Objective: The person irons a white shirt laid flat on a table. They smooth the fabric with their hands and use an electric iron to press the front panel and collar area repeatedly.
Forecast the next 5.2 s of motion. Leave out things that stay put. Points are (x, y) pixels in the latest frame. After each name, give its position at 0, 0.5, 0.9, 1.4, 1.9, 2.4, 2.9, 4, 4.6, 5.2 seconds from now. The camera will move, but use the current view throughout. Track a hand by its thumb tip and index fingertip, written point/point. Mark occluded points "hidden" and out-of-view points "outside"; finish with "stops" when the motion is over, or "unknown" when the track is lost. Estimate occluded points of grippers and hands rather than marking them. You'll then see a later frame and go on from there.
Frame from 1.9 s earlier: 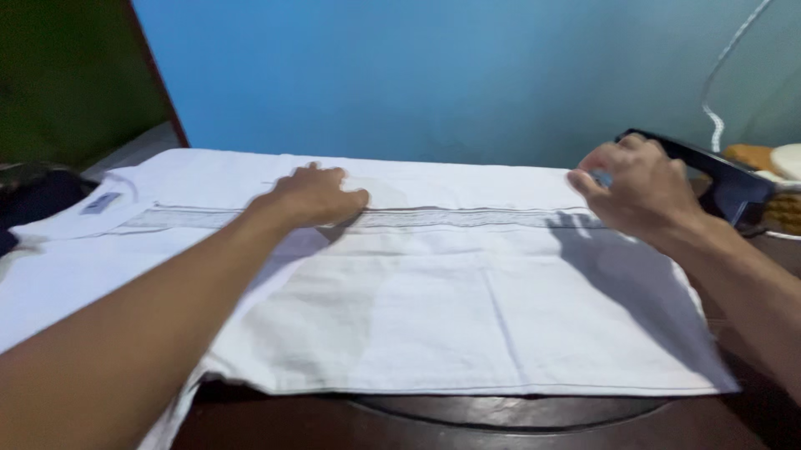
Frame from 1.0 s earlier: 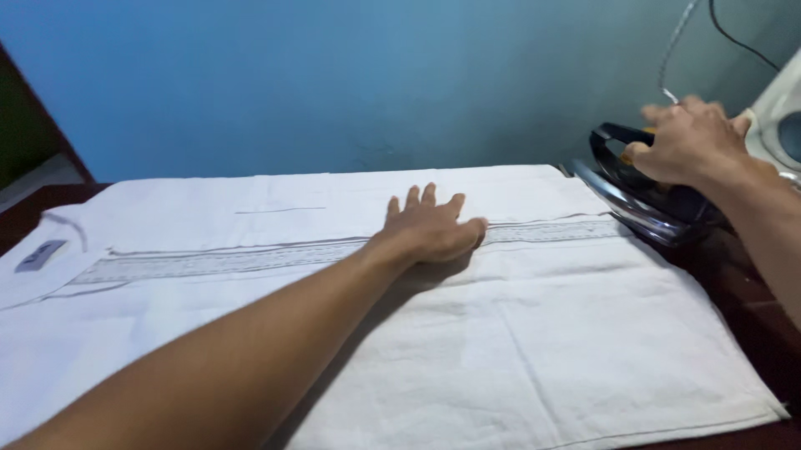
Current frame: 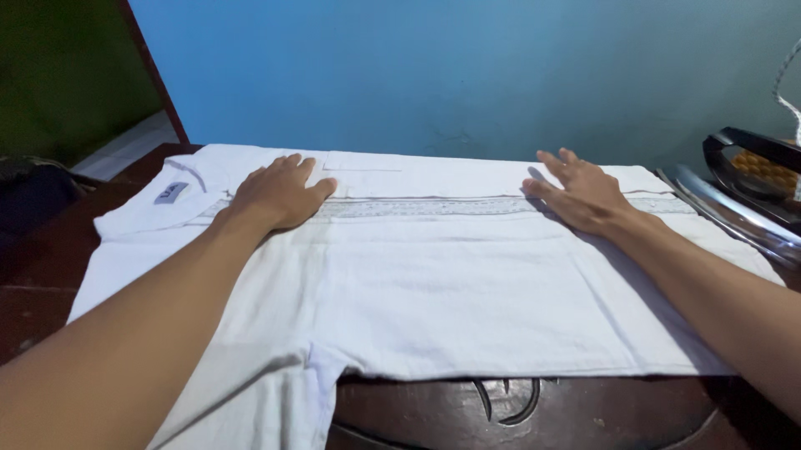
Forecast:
white shirt with embroidered stripe: (388, 244) (385, 266) (374, 269) (387, 276) (387, 273) (401, 258) (409, 261) stops
left hand: (331, 184)/(308, 157) (321, 222)/(297, 188) (370, 177)/(355, 146) (389, 172)/(372, 149) (382, 175)/(373, 157) (385, 173)/(372, 152) (412, 168)/(401, 148) (430, 174)/(411, 152) stops
right hand: (528, 185)/(543, 154) (553, 230)/(566, 214) (493, 190)/(515, 169) (484, 188)/(501, 163) (492, 191)/(515, 175) (528, 173)/(545, 164) (531, 171)/(550, 150) (598, 177)/(614, 178) (603, 163)/(621, 163) (599, 154)/(625, 163)

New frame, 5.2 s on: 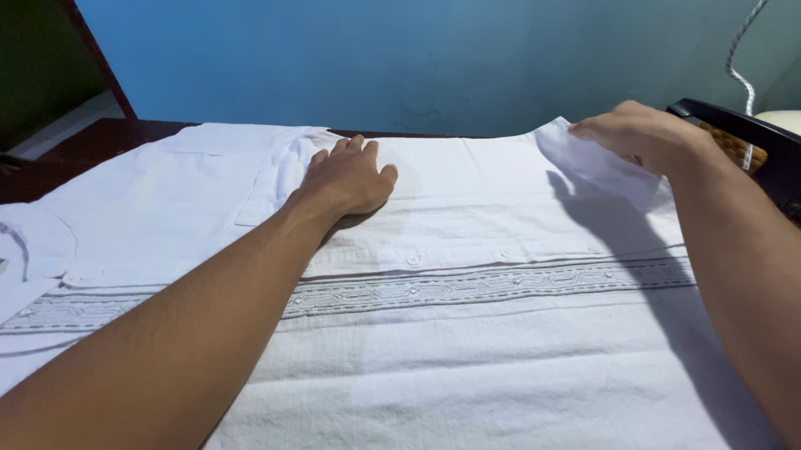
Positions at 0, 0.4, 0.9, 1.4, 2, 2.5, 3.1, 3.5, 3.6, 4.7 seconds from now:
left hand: (389, 169)/(369, 142) (398, 174)/(383, 159) (422, 168)/(399, 139) (425, 170)/(399, 141) (425, 167)/(400, 140) (424, 170)/(401, 141) (427, 167)/(405, 141) (423, 169)/(415, 153) (423, 169)/(414, 154) unknown
right hand: (575, 137)/(601, 146) (604, 112)/(595, 134) (593, 137)/(613, 158) (603, 153)/(633, 156) (609, 172)/(633, 169) (599, 175)/(615, 172) (546, 156)/(574, 152) (532, 158)/(550, 156) (534, 160)/(551, 161) (506, 159)/(532, 144)

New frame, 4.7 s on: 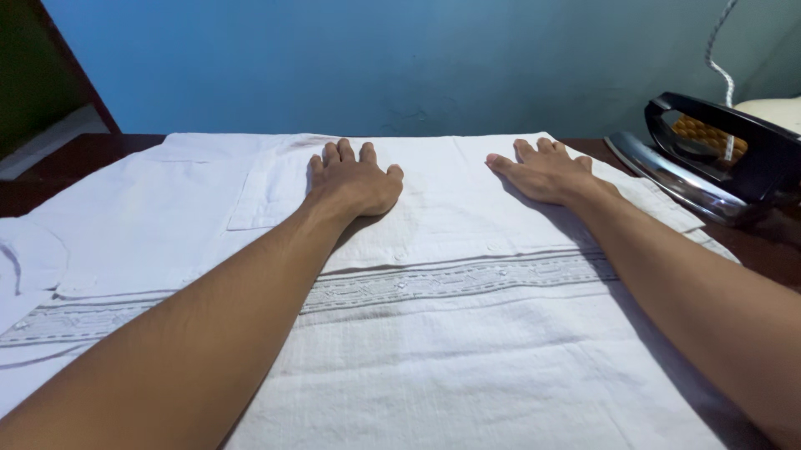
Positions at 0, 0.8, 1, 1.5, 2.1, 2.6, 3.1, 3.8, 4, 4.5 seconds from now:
white shirt with embroidered stripe: (357, 288) (365, 286) (364, 286) (366, 289) (369, 288) (372, 285) (382, 294) stops
black and chrome electric iron: (703, 162) (703, 162) (703, 162) (703, 162) (703, 162) (703, 162) (702, 170) (540, 183) (562, 176) (598, 161)
right hand: (492, 160)/(517, 145) (518, 158)/(525, 156) (521, 159)/(525, 157) (525, 162)/(526, 160) (515, 164)/(530, 147) (544, 149)/(542, 145) (660, 110)/(705, 119) (491, 124)/(533, 136) (513, 117)/(545, 126) (553, 108)/(592, 122)

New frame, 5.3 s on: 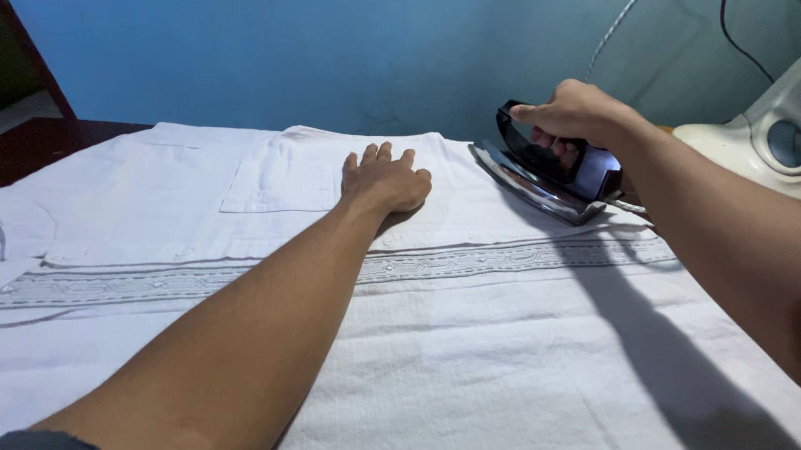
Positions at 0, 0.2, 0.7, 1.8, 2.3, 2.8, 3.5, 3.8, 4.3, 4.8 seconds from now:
black and chrome electric iron: (551, 169) (551, 168) (553, 170) (534, 171) (527, 153) (481, 174) (528, 159) (494, 165) (505, 168) (523, 168)
left hand: (419, 176)/(408, 151) (423, 176)/(410, 151) (420, 177)/(408, 152) (419, 178)/(406, 152) (402, 175)/(389, 149) (405, 170)/(383, 150) (401, 172)/(378, 148) (385, 163)/(383, 161) (387, 171)/(374, 148) (387, 169)/(373, 149)
right hand: (513, 116)/(539, 141) (513, 112)/(545, 139) (513, 115)/(547, 140) (506, 111)/(549, 150) (500, 90)/(537, 123) (444, 120)/(489, 143) (505, 109)/(536, 132) (458, 118)/(489, 140) (475, 117)/(510, 137) (494, 118)/(528, 141)

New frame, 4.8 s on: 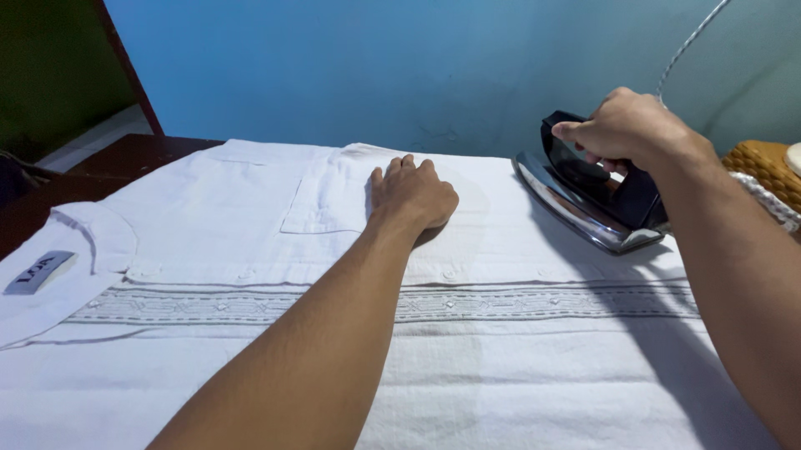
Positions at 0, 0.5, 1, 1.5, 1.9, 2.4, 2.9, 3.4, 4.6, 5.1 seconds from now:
black and chrome electric iron: (595, 190) (588, 188) (549, 193) (606, 188) (587, 193) (554, 191) (602, 192) (536, 197) (542, 201) (597, 194)
left hand: (440, 187)/(425, 165) (441, 187)/(427, 170) (437, 192)/(429, 179) (429, 194)/(426, 185) (431, 191)/(426, 182) (434, 185)/(425, 174) (428, 188)/(421, 180) (429, 188)/(399, 137) (387, 183)/(383, 163) (386, 184)/(382, 162)
right hand: (557, 134)/(596, 158) (549, 133)/(587, 154) (507, 134)/(544, 158) (579, 134)/(607, 152) (550, 142)/(583, 160) (514, 135)/(551, 159) (562, 132)/(594, 158) (486, 140)/(521, 166) (493, 142)/(524, 168) (559, 137)/(589, 164)

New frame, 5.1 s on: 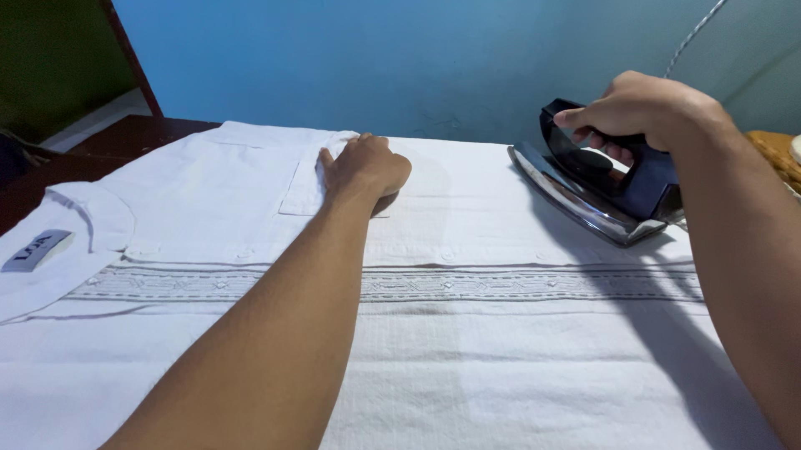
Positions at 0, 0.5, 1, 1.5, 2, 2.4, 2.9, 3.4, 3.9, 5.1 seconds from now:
black and chrome electric iron: (597, 179) (535, 177) (585, 174) (548, 179) (568, 173) (581, 180) (528, 184) (612, 178) (594, 174) (631, 183)
left hand: (384, 166)/(380, 145) (403, 162)/(401, 137) (400, 170)/(398, 145) (400, 167)/(400, 143) (399, 169)/(399, 141) (401, 169)/(398, 145) (402, 166)/(399, 152) (396, 171)/(394, 152) (398, 169)/(393, 145) (410, 168)/(406, 142)
right hand: (561, 120)/(590, 148) (496, 117)/(516, 138) (549, 117)/(579, 143) (508, 120)/(529, 142) (530, 113)/(555, 136) (541, 119)/(571, 143) (486, 124)/(515, 147) (584, 120)/(611, 143) (553, 111)/(580, 136) (599, 121)/(628, 146)

